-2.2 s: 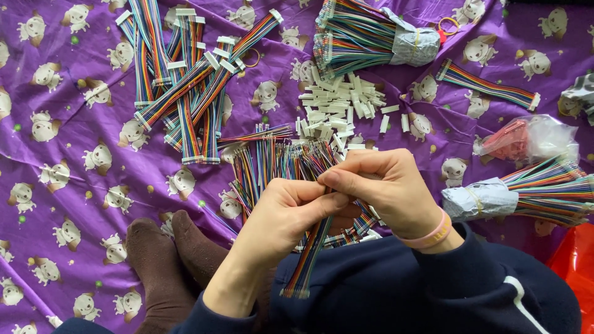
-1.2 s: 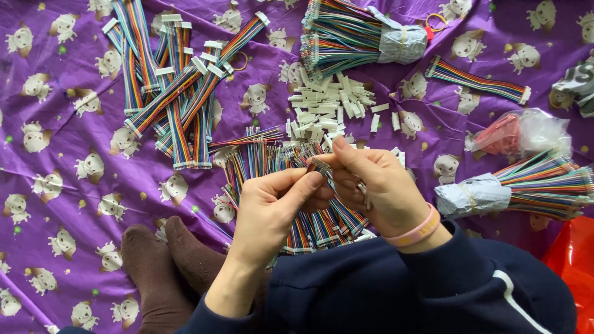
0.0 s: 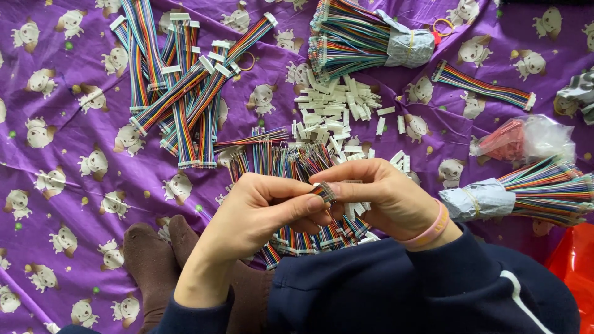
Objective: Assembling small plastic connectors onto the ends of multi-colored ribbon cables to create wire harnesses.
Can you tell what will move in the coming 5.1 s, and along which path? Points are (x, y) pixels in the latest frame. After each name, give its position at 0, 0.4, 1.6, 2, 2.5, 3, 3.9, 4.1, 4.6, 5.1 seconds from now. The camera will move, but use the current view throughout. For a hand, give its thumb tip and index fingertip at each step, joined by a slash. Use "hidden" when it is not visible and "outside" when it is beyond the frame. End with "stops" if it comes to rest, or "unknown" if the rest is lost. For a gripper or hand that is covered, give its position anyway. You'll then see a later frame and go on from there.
rainbow ribbon cable: (320, 193) (275, 228) (267, 236) (267, 237) (268, 235) (267, 233) (263, 237) (264, 233) stops
handful of white connectors: (357, 208) (366, 207) (368, 208) (368, 206) (366, 205) (363, 189) (354, 188) stops
left hand: (316, 202)/(328, 201) (313, 214)/(317, 227) (315, 209)/(316, 225) (317, 208)/(315, 224) (314, 206)/(318, 218) (313, 209)/(317, 219) (309, 206)/(313, 220) (302, 206)/(302, 216) (303, 205)/(307, 221) (296, 200)/(299, 213)
right hand: (333, 190)/(315, 182) (340, 196)/(322, 185) (338, 193)/(314, 185) (337, 192)/(315, 181) (336, 193)/(315, 182) (334, 198)/(316, 185) (324, 197)/(311, 185) (324, 196)/(310, 184) (326, 196)/(314, 186) (324, 202)/(311, 192)

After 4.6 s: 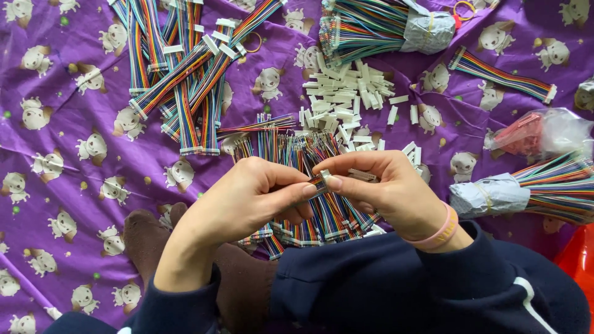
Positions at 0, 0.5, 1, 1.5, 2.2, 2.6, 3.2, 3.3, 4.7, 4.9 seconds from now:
rainbow ribbon cable: (269, 221) (270, 218) (275, 216) (277, 203) (264, 201) (270, 191) (269, 191) (269, 191) (254, 179) (248, 178)
white plastic connector: (326, 177) (324, 184) (324, 182) (326, 180) (323, 183) (324, 174) (322, 175) (322, 176) (325, 158) (326, 147)
handful of white connectors: (363, 175) (362, 179) (361, 179) (359, 175) (354, 181) (358, 173) (357, 173) (357, 174) (352, 159) (352, 150)
left hand: (310, 193)/(313, 210) (302, 188)/(305, 202) (305, 187)/(310, 204) (305, 191)/(305, 195) (306, 190)/(307, 198) (302, 184)/(297, 194) (304, 182)/(303, 196) (304, 183)/(303, 197) (286, 176)/(283, 187) (285, 170)/(287, 179)
right hand: (334, 184)/(321, 173) (332, 191)/(318, 180) (333, 187)/(319, 180) (331, 186)/(321, 178) (325, 189)/(319, 183) (330, 179)/(318, 169) (332, 179)/(317, 168) (331, 180)/(317, 169) (328, 166)/(315, 154) (331, 155)/(320, 145)

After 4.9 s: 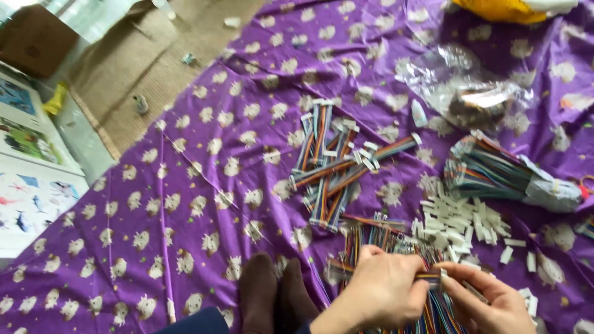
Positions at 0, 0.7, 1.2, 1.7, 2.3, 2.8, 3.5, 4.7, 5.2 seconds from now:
rainbow ribbon cable: (385, 274) (383, 274) (398, 282) (375, 236) (325, 190) stops
white plastic connector: (443, 276) (436, 273) (423, 284) (399, 234) (346, 161) stops
rainbow ribbon cable: hidden hidden hidden hidden hidden (420, 286) (439, 262) hidden (439, 261)
rainbow ribbon cable: (373, 222) (373, 222) (373, 222) (373, 222) (373, 222) (391, 233) (374, 226) (374, 209) hidden
left hand: (422, 281)/(416, 289) (419, 287)/(411, 285) (435, 297)/(430, 305) (407, 251)/(403, 244) (387, 283)/(365, 292) (388, 246)/(387, 227) (366, 239)/(362, 234) (382, 207)/(383, 199) (437, 249)/(440, 237)
right hand: (450, 286)/(439, 272) (445, 283)/(433, 266) (454, 292)/(436, 277) (466, 276)/(450, 260) (449, 276)/(440, 297) (418, 294)/(421, 320) (476, 289)/(477, 315) unknown

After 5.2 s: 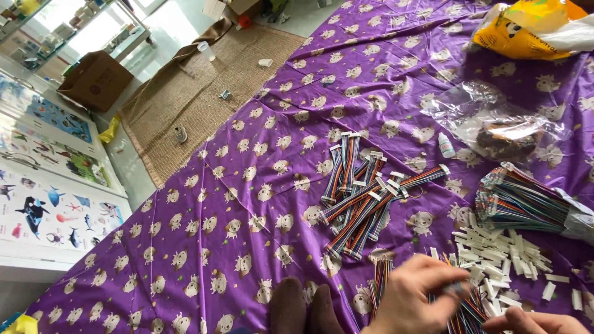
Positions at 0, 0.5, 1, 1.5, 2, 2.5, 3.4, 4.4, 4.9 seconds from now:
rainbow ribbon cable: (469, 302) (470, 292) (448, 264) (449, 265) (445, 264) (461, 260) (451, 271) (446, 313) outside
left hand: (465, 289)/(467, 277) (465, 304)/(459, 284) (447, 287)/(440, 265) (460, 294)/(477, 286) (455, 297)/(457, 296) (472, 305)/(489, 306) (473, 297)/(483, 308) (453, 268)/(464, 265) (499, 324)/(510, 328)

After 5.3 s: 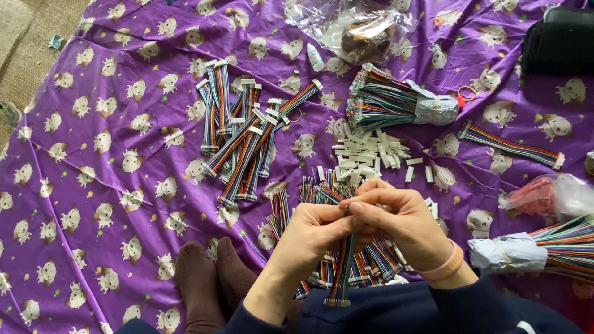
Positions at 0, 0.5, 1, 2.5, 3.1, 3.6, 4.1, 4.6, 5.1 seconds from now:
handful of white connectors: hidden (383, 212) hidden hidden hidden hidden hidden (362, 210) (360, 206)
rainbow ribbon cable: (345, 255) (342, 256) (345, 261) (345, 264) (353, 208) (346, 199) (344, 199) (334, 195) (336, 202)
left hand: (358, 219)/(367, 222) (355, 221)/(365, 224) (357, 223)/(367, 226) (357, 223)/(369, 229) (356, 217)/(366, 213) (355, 209)/(362, 219) (345, 208)/(352, 223) (330, 204)/(342, 208) (335, 210)/(346, 215)
right hand: (360, 207)/(346, 209) (355, 213)/(348, 213) (359, 209)/(346, 211) (352, 213)/(350, 219) (370, 190)/(363, 193) (362, 186)/(349, 192) (358, 185)/(344, 193) (371, 201)/(347, 180) (351, 212)/(342, 191)

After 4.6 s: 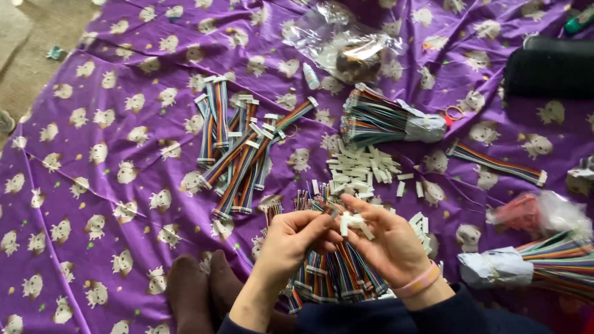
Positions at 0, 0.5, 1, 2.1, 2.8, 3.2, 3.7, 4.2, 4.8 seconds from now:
handful of white connectors: (357, 225) (356, 222) (356, 225) hidden (367, 251) (369, 251) (368, 234) (369, 235) (365, 239)
rainbow ribbon cable: (331, 212) (333, 218) (335, 220) (313, 252) (308, 256) (309, 256) (302, 258) stops
white plastic connector: (344, 225) (346, 219) (349, 222) (333, 234) (341, 236) (341, 236) (339, 237) (337, 237) (335, 241)
left hand: (327, 220)/(339, 224) (332, 226)/(342, 231) (333, 227)/(344, 234) (331, 246)/(341, 246) (327, 246)/(331, 258) (327, 246)/(329, 259) (326, 246)/(328, 258) (326, 248)/(329, 258) (327, 252)/(331, 261)
right hand: (366, 217)/(344, 197) (347, 228)/(339, 207) (346, 233)/(334, 210) (344, 243)/(327, 229) (351, 237)/(338, 230) (349, 238)/(338, 231) (347, 240)/(336, 232) (346, 241)/(337, 232) (337, 247)/(333, 237)

